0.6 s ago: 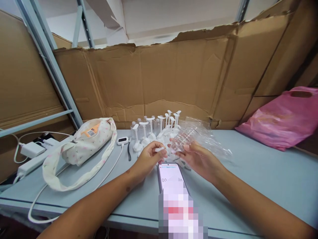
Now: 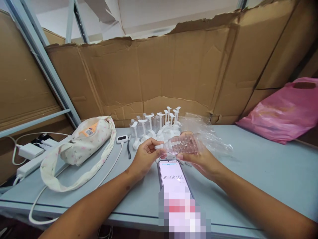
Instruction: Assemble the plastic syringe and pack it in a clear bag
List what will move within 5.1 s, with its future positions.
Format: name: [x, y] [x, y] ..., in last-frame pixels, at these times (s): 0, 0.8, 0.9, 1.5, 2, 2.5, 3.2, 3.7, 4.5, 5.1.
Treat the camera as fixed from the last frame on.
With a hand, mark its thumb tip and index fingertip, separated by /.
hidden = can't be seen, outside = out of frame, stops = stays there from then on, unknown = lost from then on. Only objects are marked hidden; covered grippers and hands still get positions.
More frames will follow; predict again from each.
clear ribbed syringe barrel: [181, 145] [176, 142] [176, 142] [179, 147] [180, 149] [178, 147] [179, 150] [180, 148] [178, 156] [177, 147]
left hand: [168, 150]/[162, 147] [162, 147]/[159, 142] [161, 145]/[157, 141] [165, 152]/[162, 146] [163, 145]/[158, 148] [164, 151]/[161, 144] [161, 143]/[157, 152] [164, 150]/[160, 145] [153, 139]/[148, 155] [160, 146]/[160, 141]
right hand: [177, 156]/[182, 141] [181, 141]/[179, 133] [180, 146]/[177, 137] [178, 147]/[177, 142] [179, 156]/[178, 143] [177, 146]/[177, 142] [178, 159]/[174, 149] [177, 148]/[175, 143] [174, 165]/[171, 149] [178, 143]/[176, 145]

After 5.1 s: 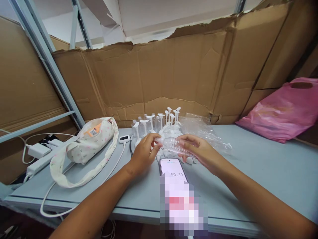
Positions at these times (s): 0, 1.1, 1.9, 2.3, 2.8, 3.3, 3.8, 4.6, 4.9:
clear ribbed syringe barrel: [176, 145] [176, 149] [174, 154] [175, 153] [177, 150] [185, 136] [183, 138] [183, 141] [182, 143]
white cone nozzle: [159, 141] [160, 148] hidden hidden hidden [175, 120] [195, 127] [209, 140] [206, 143]
white plunger with cap: [137, 133] [137, 133] [137, 133] [137, 133] [137, 133] [137, 133] [129, 124] [145, 141] [142, 143]
left hand: [161, 145]/[161, 140] [160, 152]/[160, 147] [161, 153]/[161, 151] [159, 153]/[164, 148] [157, 149]/[161, 143] [142, 137]/[141, 132] [139, 130]/[137, 124] [168, 152]/[158, 132] [167, 149]/[161, 131]
right hand: [177, 142]/[176, 144] [172, 153]/[173, 144] [172, 159]/[170, 148] [173, 162]/[167, 150] [173, 152]/[169, 147] [181, 142]/[183, 135] [179, 143]/[180, 133] [179, 150]/[184, 135] [177, 154]/[180, 137]

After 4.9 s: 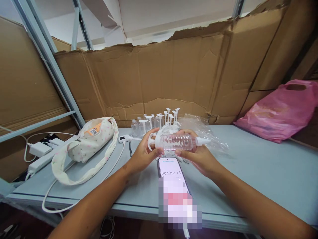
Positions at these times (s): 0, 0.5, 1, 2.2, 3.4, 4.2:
clear ribbed syringe barrel: [179, 142] [181, 144] [178, 141] [176, 143] [167, 150] [172, 167]
white cone nozzle: [202, 141] [205, 140] [199, 140] [192, 141] hidden hidden
white plunger with cap: [140, 140] [142, 143] [139, 144] [140, 146] [153, 143] [146, 140]
left hand: [164, 148]/[160, 130] [162, 148]/[161, 136] [165, 154]/[161, 137] [164, 154]/[160, 138] [147, 137]/[151, 137] [160, 151]/[165, 146]
right hand: [174, 152]/[178, 137] [175, 153]/[178, 137] [176, 146]/[175, 141] [178, 142]/[170, 147] [168, 161]/[162, 143] [165, 179]/[159, 159]

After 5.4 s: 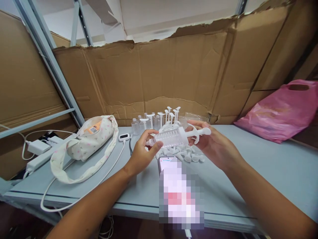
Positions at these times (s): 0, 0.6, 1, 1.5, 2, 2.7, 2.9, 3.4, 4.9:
clear ribbed syringe barrel: [168, 138] [167, 136] [166, 137] [175, 126] [184, 119] [221, 101] [221, 101] [230, 95] [180, 145]
white cone nozzle: [153, 138] [150, 136] [155, 131] [162, 125] [168, 120] hidden hidden hidden [161, 158]
white plunger with cap: [194, 133] [191, 132] [191, 137] [190, 126] [211, 119] [219, 113] [223, 113] [236, 112] [198, 132]
clear plastic bag: [199, 124] [199, 124] [199, 124] [199, 124] [199, 124] [199, 124] [211, 136] [141, 130] [151, 207]
left hand: [162, 141]/[158, 135] [159, 139]/[156, 133] [153, 135]/[147, 128] [144, 146]/[144, 144] [159, 141]/[158, 138] [199, 142]/[203, 138] [190, 132]/[195, 135] [136, 113]/[131, 112] [181, 159]/[183, 151]
right hand: [202, 123]/[188, 125] [202, 121]/[188, 131] [202, 125]/[185, 134] [198, 127]/[188, 124] [227, 108]/[210, 115] [218, 115]/[221, 111] [225, 113]/[226, 111] [240, 112]/[240, 109] [200, 120]/[199, 132]

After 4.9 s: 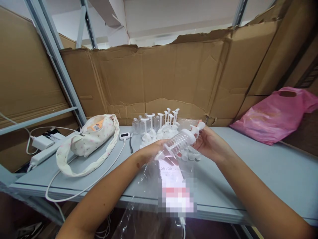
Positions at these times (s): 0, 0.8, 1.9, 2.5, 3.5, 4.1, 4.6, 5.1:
clear ribbed syringe barrel: [178, 143] [173, 165] [168, 182] [151, 192] [190, 149] [196, 137] [206, 155] [204, 161]
white cone nozzle: [160, 155] hidden [156, 208] [144, 218] hidden hidden [223, 171] [223, 176]
white plunger with cap: [194, 131] [185, 146] [178, 160] [160, 167] [184, 129] [190, 121] [189, 140] [185, 145]
clear plastic bag: [152, 189] [154, 191] [156, 186] [150, 177] [175, 128] [182, 127] [194, 156] [195, 161]
left hand: [179, 155]/[181, 149] [176, 144]/[179, 146] [173, 137]/[184, 135] [156, 116]/[167, 109] [135, 105]/[139, 103] [162, 149]/[162, 148] [163, 145]/[160, 143] [148, 122]/[148, 126]
right hand: [197, 120]/[196, 131] [186, 130]/[185, 143] [176, 141]/[183, 151] [192, 138]/[184, 120] [191, 144]/[179, 133] [194, 131]/[187, 128] [197, 147]/[186, 144] unknown

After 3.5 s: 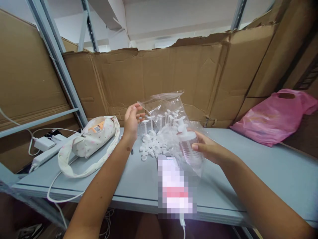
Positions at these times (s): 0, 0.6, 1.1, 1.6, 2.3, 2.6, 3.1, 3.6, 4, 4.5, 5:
clear ribbed syringe barrel: [190, 151] [196, 139] [206, 157] [203, 162] [199, 170] [198, 172] [195, 166] [200, 157] [195, 156] [189, 157] [187, 162]
white cone nozzle: hidden hidden [222, 172] [222, 177] [221, 185] [220, 186] [214, 182] [214, 176] [207, 174] [204, 176] [201, 178]
white plunger with cap: [184, 131] [189, 123] [189, 142] [184, 147] [178, 155] [177, 155] [178, 149] [187, 136] [182, 137] [180, 144] [172, 147]
clear plastic bag: [175, 130] [184, 128] [196, 158] [197, 163] [198, 173] [197, 173] [193, 166] [191, 147] [184, 141] [180, 146] [178, 157]
white nozzle with thin tube: hidden hidden hidden hidden hidden hidden [141, 119] [127, 118] [141, 123] [143, 125] [145, 127]
left hand: [135, 107]/[140, 105] [162, 150]/[162, 150] [163, 146]/[160, 145] [148, 123]/[148, 128] [155, 129]/[153, 133] [154, 128]/[152, 132] [138, 111]/[140, 118] [122, 106]/[127, 114] [140, 112]/[143, 118] [207, 187]/[208, 189] [154, 126]/[152, 126]
right hand: [191, 146]/[179, 135] [194, 133]/[187, 129] [196, 149]/[186, 145] unknown

